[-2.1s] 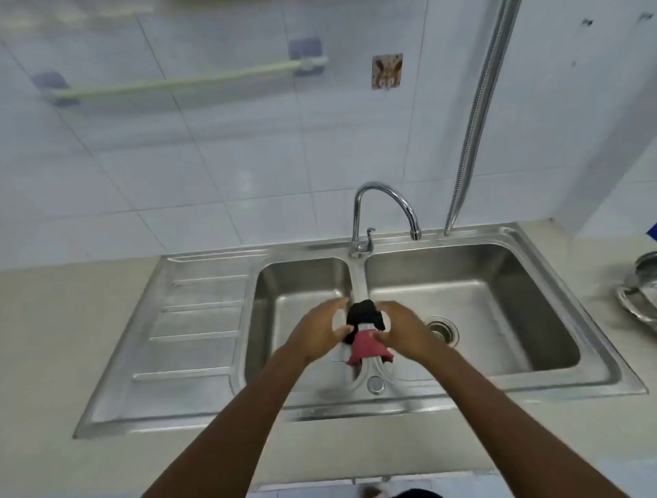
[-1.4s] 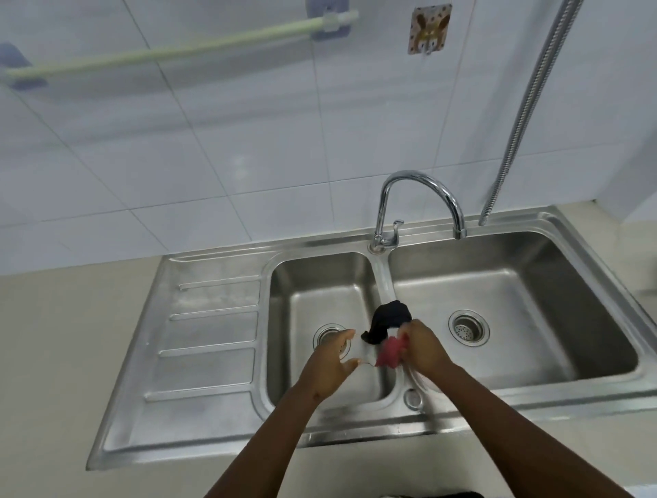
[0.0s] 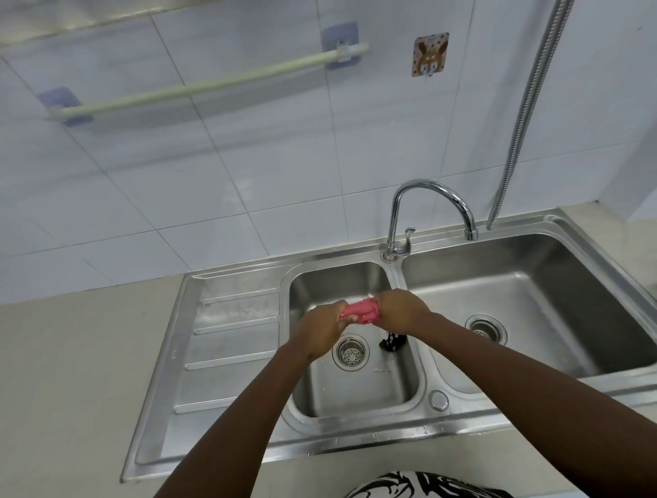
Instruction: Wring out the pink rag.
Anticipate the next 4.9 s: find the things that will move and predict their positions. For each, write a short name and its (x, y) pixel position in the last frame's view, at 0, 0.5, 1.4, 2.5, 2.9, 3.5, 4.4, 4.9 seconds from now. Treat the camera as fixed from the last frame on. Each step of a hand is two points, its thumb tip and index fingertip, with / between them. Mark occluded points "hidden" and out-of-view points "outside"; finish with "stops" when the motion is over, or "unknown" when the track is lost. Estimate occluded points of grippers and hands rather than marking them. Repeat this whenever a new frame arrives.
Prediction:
pink rag: (361, 311) (356, 302) (356, 302) (354, 299) (355, 298) (360, 323) (360, 312) (369, 318)
left hand: (359, 313)/(349, 319) (354, 304)/(354, 318) (347, 300)/(343, 312) (334, 305)/(333, 301) (342, 303)/(336, 299) (351, 313)/(350, 310) (338, 288)/(336, 296) (319, 307)/(314, 299)
right hand: (369, 316)/(378, 317) (385, 304)/(369, 295) (365, 314)/(369, 298) (357, 318)/(368, 316) (352, 315)/(367, 316) (369, 303)/(372, 306) (376, 270)/(384, 283) (392, 310)/(391, 299)

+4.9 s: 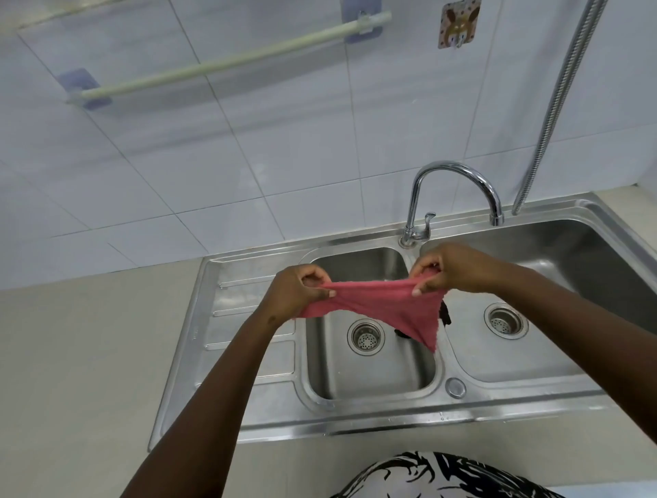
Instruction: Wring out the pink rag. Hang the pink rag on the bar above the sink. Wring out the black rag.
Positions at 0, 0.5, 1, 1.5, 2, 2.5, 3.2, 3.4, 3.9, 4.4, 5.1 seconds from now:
pink rag: (388, 304) (362, 291) (371, 285) (347, 267) (272, 142) (250, 93) (213, 107) (209, 108) (191, 105) stops
black rag: (443, 312) (443, 312) (443, 312) (443, 312) (443, 312) hidden hidden hidden hidden hidden (430, 306)
left hand: (337, 292)/(332, 284) (311, 284)/(305, 284) (282, 259)/(288, 257) (254, 242)/(266, 246) (170, 101)/(183, 92) (165, 60)/(181, 60) (107, 97)/(120, 89) (104, 111)/(114, 83) (94, 119)/(88, 80) (273, 165)/(277, 151) (407, 310)/(413, 298)
right hand: (412, 296)/(411, 285) (424, 241)/(424, 246) (429, 238)/(443, 252) (412, 216)/(418, 229) (340, 65)/(332, 65) (287, 23)/(279, 42) (270, 51)/(259, 41) (259, 62)/(256, 62) (255, 64)/(244, 50) (335, 148)/(329, 122) (444, 311)/(439, 296)

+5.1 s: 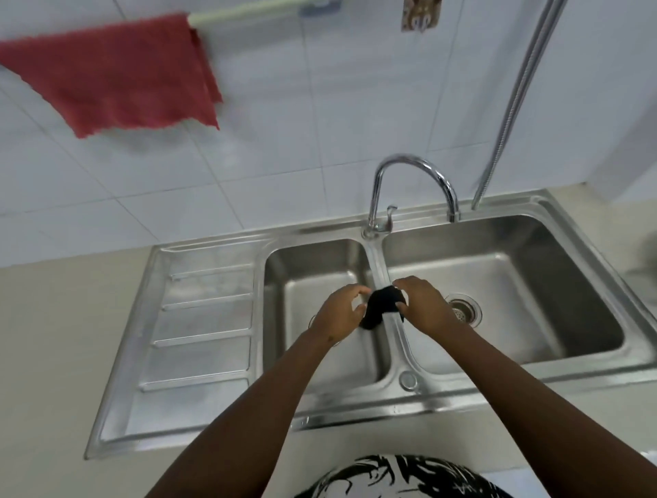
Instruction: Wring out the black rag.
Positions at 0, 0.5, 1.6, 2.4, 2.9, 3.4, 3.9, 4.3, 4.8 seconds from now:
black rag: (384, 303) (376, 305) (353, 299) (341, 282) (339, 291) (338, 286) (342, 293) (343, 290) (336, 287)
left hand: (363, 306)/(370, 292) (352, 315)/(358, 305) (340, 312)/(346, 313) (322, 284)/(316, 285) (332, 295)/(333, 301) (322, 286)/(319, 284) (329, 296)/(328, 307) (330, 293)/(324, 292) (318, 288)/(316, 286)
right hand: (400, 306)/(396, 290) (401, 306)/(388, 301) (380, 300)/(362, 281) (346, 301)/(356, 299) (366, 292)/(359, 288) (347, 301)/(355, 303) (365, 293)/(355, 285) (351, 294)/(361, 293) (341, 307)/(348, 306)

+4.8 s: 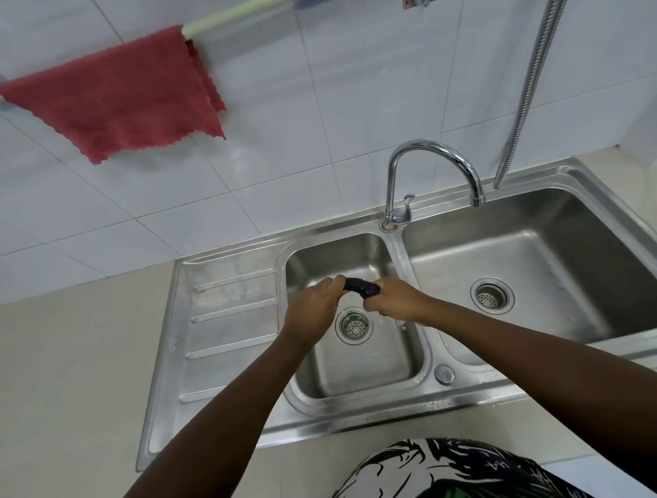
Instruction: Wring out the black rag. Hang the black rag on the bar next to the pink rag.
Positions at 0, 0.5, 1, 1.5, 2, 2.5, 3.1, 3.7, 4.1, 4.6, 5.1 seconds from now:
black rag: (360, 286) (359, 290) (357, 286) (360, 307) (361, 313) (372, 314) (373, 323) (388, 328) (354, 331) (361, 305) (266, 185)
left hand: (343, 289)/(340, 288) (337, 296)/(339, 290) (353, 288)/(352, 286) (334, 303)/(344, 300) (331, 300)/(337, 300) (338, 312)/(332, 304) (335, 318)/(327, 309) (319, 313)/(314, 320) (293, 326)/(286, 325) (255, 289)/(264, 288) (116, 142)/(141, 144)
right hand: (369, 307)/(376, 305) (361, 316)/(370, 310) (362, 284)/(370, 304) (374, 301)/(374, 295) (379, 306)/(370, 294) (380, 308)/(392, 301) (382, 290)/(404, 285) (414, 284)/(420, 282) (423, 282)/(429, 287) (420, 254)/(410, 257) (348, 86)/(327, 91)

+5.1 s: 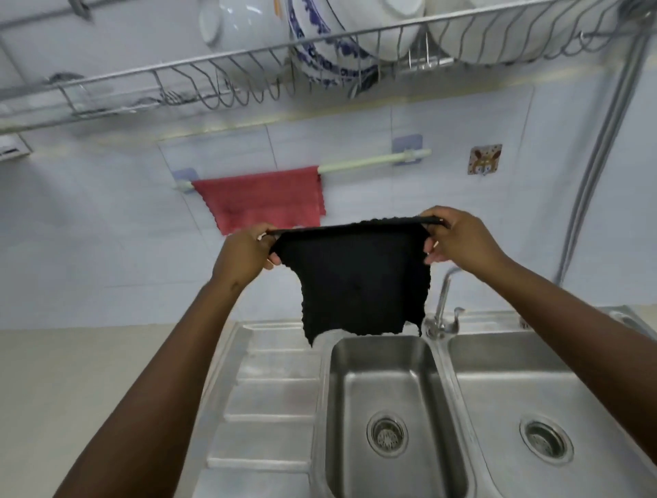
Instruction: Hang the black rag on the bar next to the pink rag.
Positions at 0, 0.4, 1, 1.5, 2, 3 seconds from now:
black rag: (359, 278) (336, 181) (338, 197) (342, 198) stops
left hand: (271, 233)/(284, 236) (257, 137)/(264, 135) (283, 164)/(285, 171) (291, 166)/(290, 176) (286, 173)/(288, 174) (285, 216)/(287, 175)
right hand: (431, 225)/(416, 226) (400, 132)/(390, 123) (385, 158)/(389, 160) (385, 158)/(395, 162) (390, 142)/(399, 164) (387, 174)/(391, 154)

